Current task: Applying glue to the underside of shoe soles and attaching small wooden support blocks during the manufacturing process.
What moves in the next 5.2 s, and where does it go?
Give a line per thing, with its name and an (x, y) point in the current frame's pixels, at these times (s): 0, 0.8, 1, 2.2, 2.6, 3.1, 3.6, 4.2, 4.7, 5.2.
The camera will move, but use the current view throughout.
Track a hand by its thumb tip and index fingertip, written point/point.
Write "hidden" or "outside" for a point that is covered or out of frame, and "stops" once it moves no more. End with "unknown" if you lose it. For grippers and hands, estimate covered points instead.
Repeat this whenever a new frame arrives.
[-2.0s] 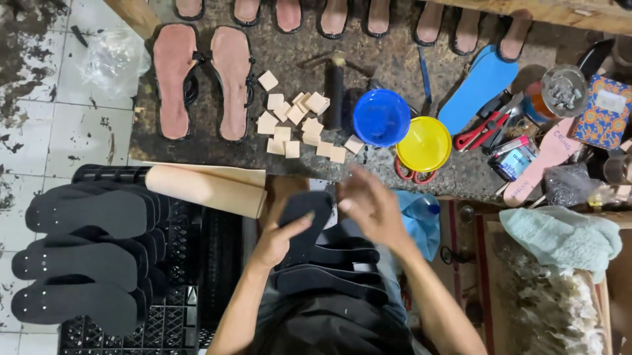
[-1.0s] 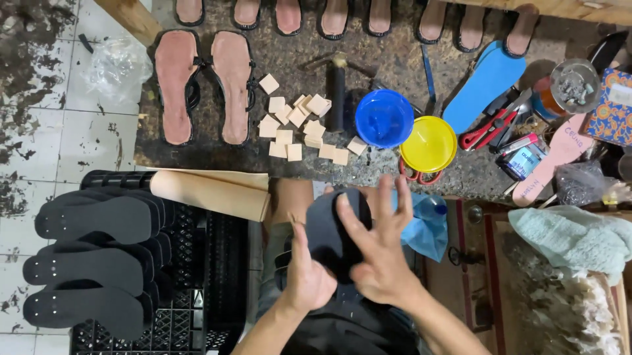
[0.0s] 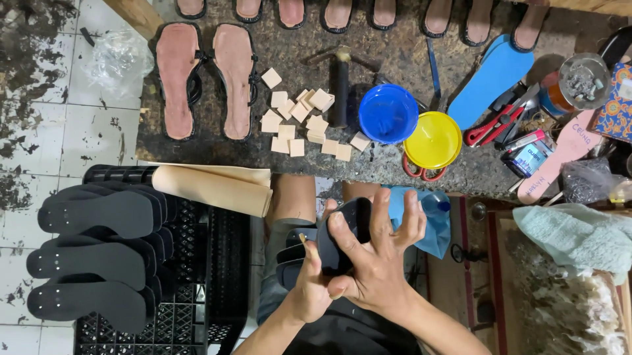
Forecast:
black shoe sole: (341, 239) (357, 238) (348, 253) (320, 236) (334, 247) (326, 226) (324, 219) (306, 196) (336, 199) (330, 191)
left hand: (310, 241)/(337, 203) (357, 286)/(356, 212) (333, 283)/(334, 203) (265, 239)/(316, 199) (284, 267)/(344, 215) (266, 235)/(329, 206) (263, 216)/(322, 207) (251, 219)/(302, 200) (261, 233)/(331, 211) (268, 223)/(322, 200)
right hand: (333, 290)/(333, 217) (374, 215)/(410, 159) (365, 251)/(373, 196) (390, 278)/(350, 212) (337, 305)/(331, 215) (357, 282)/(338, 205) (352, 292)/(328, 225) (389, 150)/(386, 151) (330, 328)/(323, 245) (329, 324)/(322, 258)

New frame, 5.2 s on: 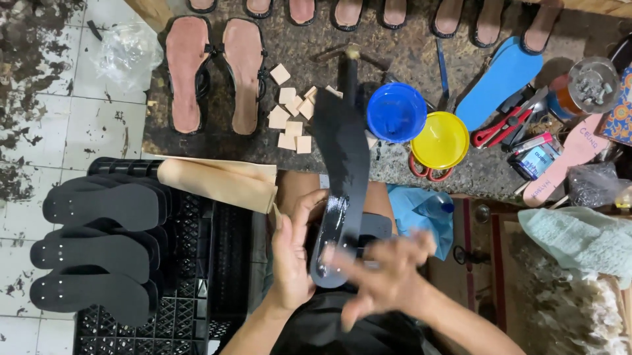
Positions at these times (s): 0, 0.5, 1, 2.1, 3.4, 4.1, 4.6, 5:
black shoe sole: (344, 187) (355, 186) (360, 191) (346, 243) (326, 240) (331, 257) (336, 253) (337, 255)
left hand: (282, 217)/(334, 196) (282, 229)/(341, 197) (278, 218)/(351, 189) (314, 228)/(343, 208) (314, 210)/(335, 197) (318, 208)/(335, 194) (324, 205)/(342, 177) (325, 202)/(340, 175)
right hand: (340, 320)/(335, 253) (344, 313)/(339, 241) (353, 322)/(330, 258) (359, 281)/(334, 221) (422, 177)/(388, 161) (339, 308)/(334, 243) (342, 294)/(342, 219) (340, 292)/(332, 238)

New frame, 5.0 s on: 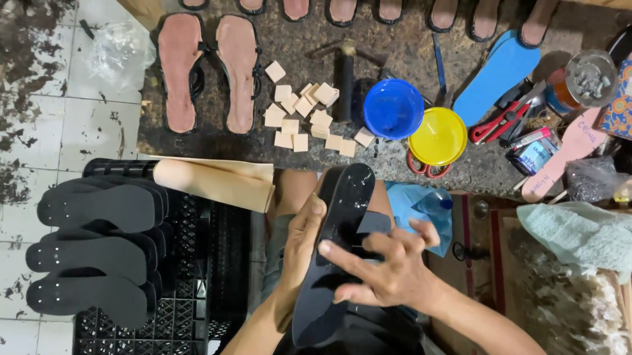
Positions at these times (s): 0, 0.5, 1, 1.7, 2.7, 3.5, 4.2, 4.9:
black shoe sole: (333, 256) (333, 246) (317, 229) (327, 217) (337, 218) (321, 199) (312, 197) (314, 225)
left hand: (320, 203)/(335, 175) (318, 196)/(334, 175) (300, 195)/(333, 175) (314, 192)/(346, 183) (319, 193)/(342, 159) (301, 174)/(313, 146) (289, 169)/(323, 147) (293, 207)/(326, 180)
right hand: (337, 294)/(327, 240) (332, 315)/(321, 262) (371, 145)/(385, 115) (342, 294)/(321, 223) (333, 327)/(314, 244) (319, 349)/(301, 262) (345, 339)/(328, 254) (313, 303)/(324, 205)

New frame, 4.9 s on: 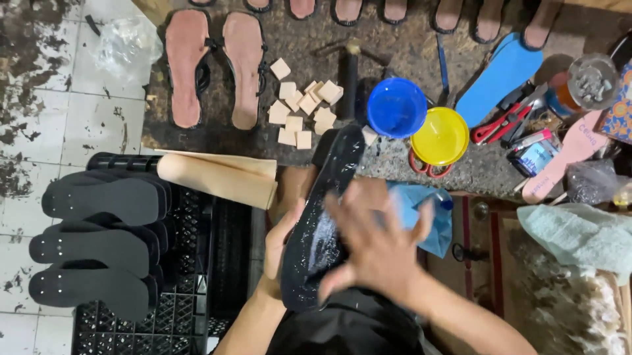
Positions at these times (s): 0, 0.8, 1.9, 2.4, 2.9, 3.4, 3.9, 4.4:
black shoe sole: (321, 219) (265, 237) (257, 236) (260, 238) (289, 172) (293, 174) (303, 214) (314, 244)
small square wooden block: (303, 140) (303, 140) (301, 152) (297, 153) (314, 140) (333, 127) (337, 176) (347, 190)
left hand: (301, 200)/(334, 176) (246, 216)/(260, 190) (240, 216)/(255, 191) (243, 215)/(258, 191) (273, 155)/(274, 137) (277, 160)/(276, 140) (286, 193)/(303, 169) (298, 220)/(324, 197)
right hand: (318, 296)/(331, 200) (314, 156)/(321, 121) (298, 163)/(298, 130) (300, 154)/(298, 128) (313, 148)/(310, 119) (344, 148)/(343, 120) (351, 173)/(358, 134) (359, 184)/(377, 132)

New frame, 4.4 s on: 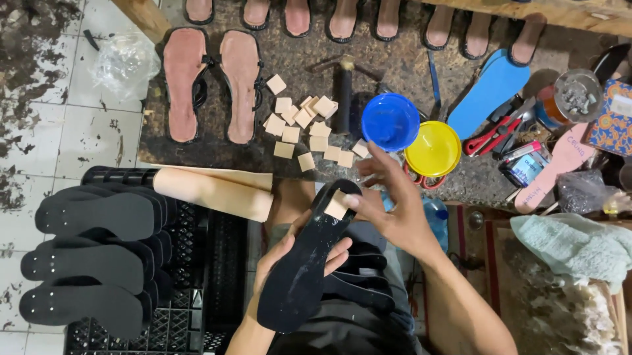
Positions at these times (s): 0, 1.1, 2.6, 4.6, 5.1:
black shoe sole: (306, 258) (298, 251) (261, 210) hidden hidden
small square wooden block: (337, 205) (324, 194) (329, 248) hidden hidden
left hand: (290, 235)/(315, 211) (280, 229)/(303, 203) (196, 218)/(243, 230) unknown
right hand: (349, 198)/(365, 147) (372, 152)/(384, 130) (329, 271)/(363, 206) unknown

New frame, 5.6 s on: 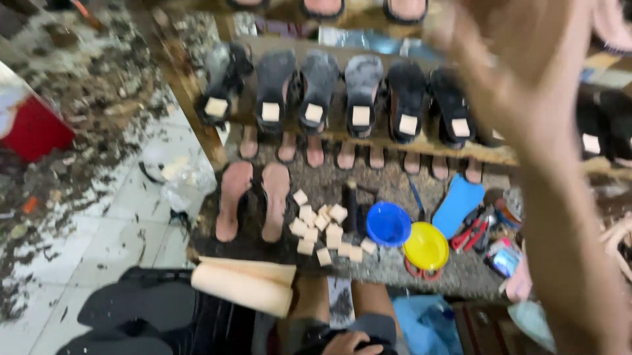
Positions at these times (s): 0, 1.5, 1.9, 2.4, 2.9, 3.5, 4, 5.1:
black shoe sole: hidden (352, 302) (357, 306) (372, 305) (376, 320) (382, 303) (379, 312) (388, 296)
left hand: (375, 353)/(381, 345) (340, 288)/(358, 278) (336, 283)/(366, 279) (342, 284)/(385, 280) (350, 324)/(366, 304) (361, 318)/(374, 295) (331, 286)/(395, 293) (376, 305)/(382, 271)
right hand: (442, 6)/outside (386, 287)/(397, 263) (378, 232)/(384, 224) (430, 288)/(395, 261) (397, 322)/(395, 262) (388, 326)/(379, 277) (393, 292)/(408, 248) (398, 325)/(384, 262)

